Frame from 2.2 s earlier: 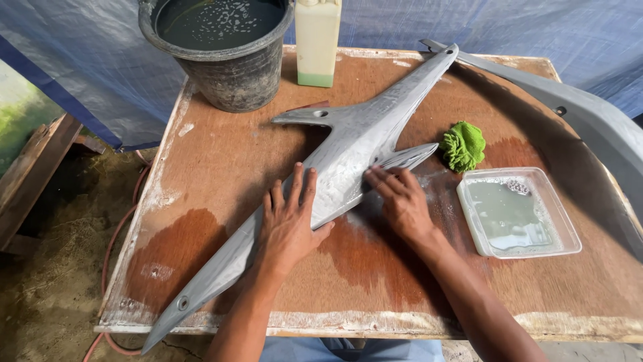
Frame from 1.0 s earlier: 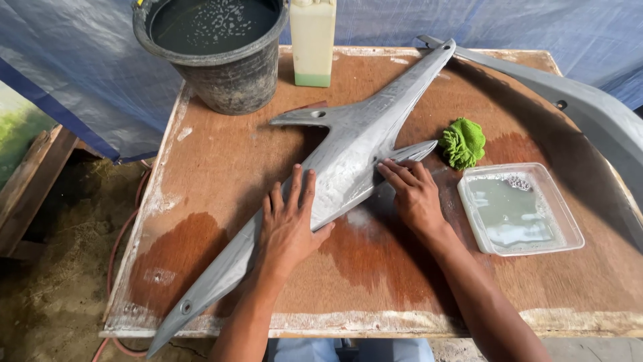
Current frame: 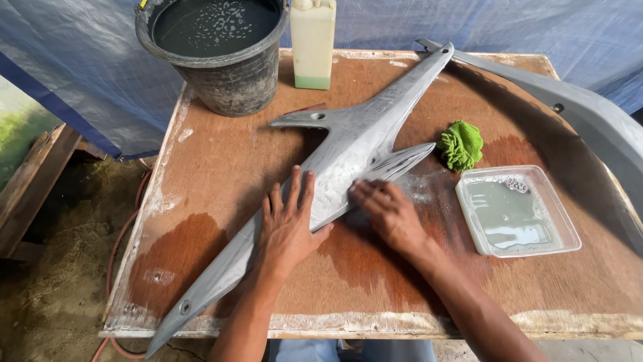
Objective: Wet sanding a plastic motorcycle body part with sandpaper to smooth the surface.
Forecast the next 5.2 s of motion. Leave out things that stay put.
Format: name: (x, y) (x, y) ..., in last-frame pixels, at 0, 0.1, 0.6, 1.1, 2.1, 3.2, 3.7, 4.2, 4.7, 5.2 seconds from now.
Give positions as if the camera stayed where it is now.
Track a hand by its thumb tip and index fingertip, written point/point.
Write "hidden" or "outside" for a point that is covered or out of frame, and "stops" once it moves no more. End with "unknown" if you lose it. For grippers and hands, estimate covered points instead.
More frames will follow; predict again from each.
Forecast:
small gray piece of sandpaper: (359, 200) (355, 203) (370, 193) (377, 184) (360, 195) (348, 213) (366, 197) (375, 186) (363, 201) (365, 198)
right hand: (368, 204)/(347, 190) (369, 205)/(346, 192) (376, 197)/(354, 182) (385, 186)/(363, 172) (367, 198)/(343, 183) (355, 213)/(339, 200) (375, 198)/(356, 184) (384, 188)/(366, 174) (372, 203)/(355, 190) (372, 200)/(354, 189)

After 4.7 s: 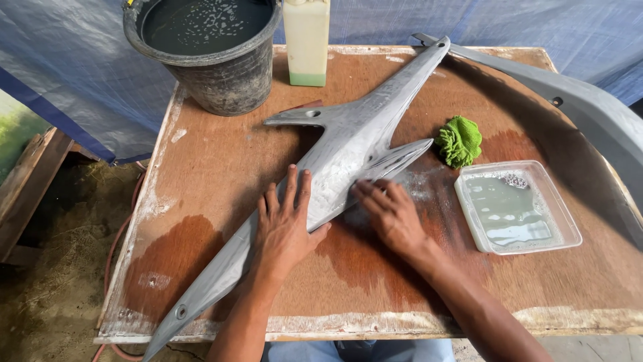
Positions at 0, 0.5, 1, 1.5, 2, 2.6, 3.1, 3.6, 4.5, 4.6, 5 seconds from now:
small gray piece of sandpaper: (360, 199) (361, 196) (383, 180) (379, 182) (361, 195) (370, 181) (361, 195) (367, 188) (363, 198) (367, 192) (371, 185)
right hand: (369, 201)/(351, 187) (369, 198)/(351, 187) (386, 184)/(367, 166) (388, 183)/(367, 168) (373, 196)/(354, 183) (380, 185)/(363, 171) (374, 195)/(356, 181) (377, 189)/(360, 178) (372, 195)/(358, 184) (375, 192)/(360, 180) (378, 187)/(361, 176)

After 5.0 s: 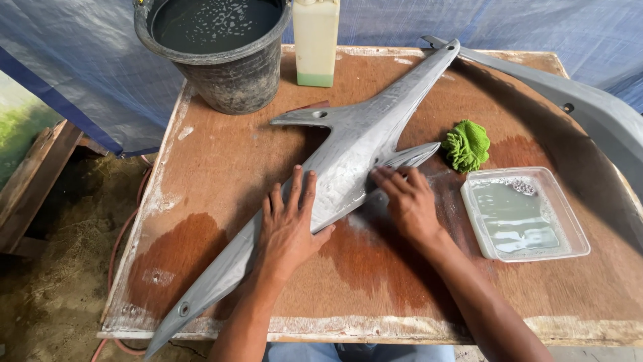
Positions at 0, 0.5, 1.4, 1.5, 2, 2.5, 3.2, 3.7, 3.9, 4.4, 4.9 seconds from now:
small gray piece of sandpaper: (377, 188) (381, 187) (380, 191) (369, 201) (371, 197) (378, 193) (356, 213) (347, 215) (392, 185) stops
right hand: (384, 190)/(367, 178) (388, 189)/(371, 175) (389, 191)/(372, 181) (375, 202)/(360, 193) (385, 195)/(365, 188) (391, 190)/(372, 179) (369, 214)/(348, 202) (362, 214)/(341, 204) (403, 183)/(383, 169) (395, 187)/(376, 172) (401, 182)/(382, 168)

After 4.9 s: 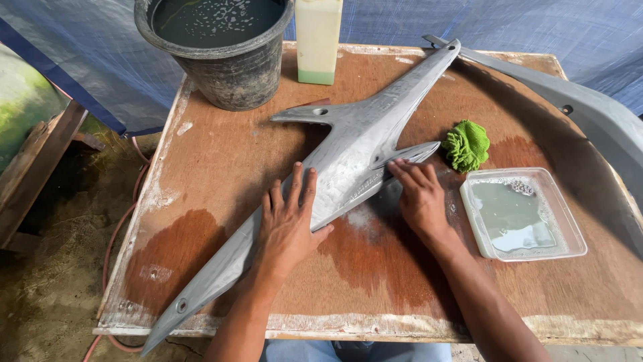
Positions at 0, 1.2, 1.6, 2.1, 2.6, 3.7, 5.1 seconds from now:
small gray piece of sandpaper: (393, 183) (356, 212) (389, 187) (405, 180) (403, 182) (394, 186) (421, 170)
right hand: (403, 182)/(384, 168) (364, 208)/(347, 196) (395, 185)/(377, 172) (415, 175)/(397, 161) (410, 180)/(392, 165) (403, 185)/(384, 168) (433, 173)/(414, 155)

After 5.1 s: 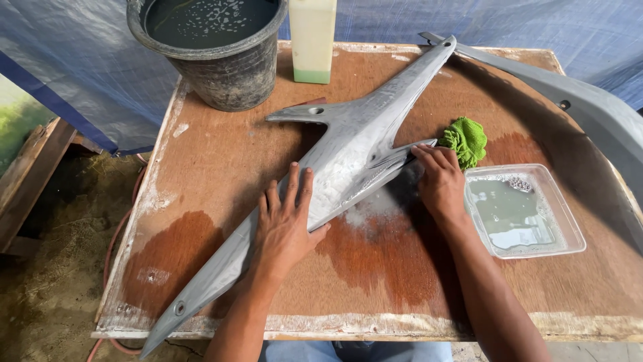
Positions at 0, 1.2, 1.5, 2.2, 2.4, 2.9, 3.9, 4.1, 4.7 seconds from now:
small gray piece of sandpaper: (415, 168) (380, 190) (368, 197) (388, 187) (351, 214) (353, 211) (371, 200) (400, 183) (391, 186)
right hand: (427, 171)/(408, 152) (387, 188)/(370, 173) (372, 194)/(357, 181) (395, 187)/(379, 171) (363, 213)/(345, 199) (365, 208)/(346, 195) (384, 200)/(365, 185) (410, 181)/(392, 165) (399, 186)/(383, 168)

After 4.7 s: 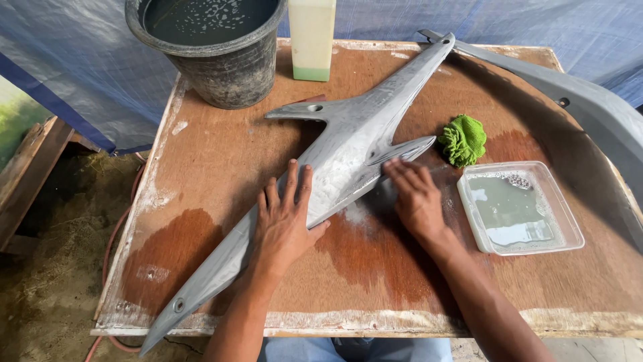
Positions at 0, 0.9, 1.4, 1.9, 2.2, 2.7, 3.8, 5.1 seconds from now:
small gray piece of sandpaper: (388, 184) (394, 181) (389, 185) (384, 189) (392, 183) (392, 185) (369, 200) (384, 187)
right hand: (397, 184)/(380, 166) (405, 178)/(386, 163) (394, 186)/(379, 168) (390, 188)/(371, 170) (406, 184)/(385, 165) (404, 182)/(386, 167) (383, 198)/(364, 185) (391, 182)/(372, 170)

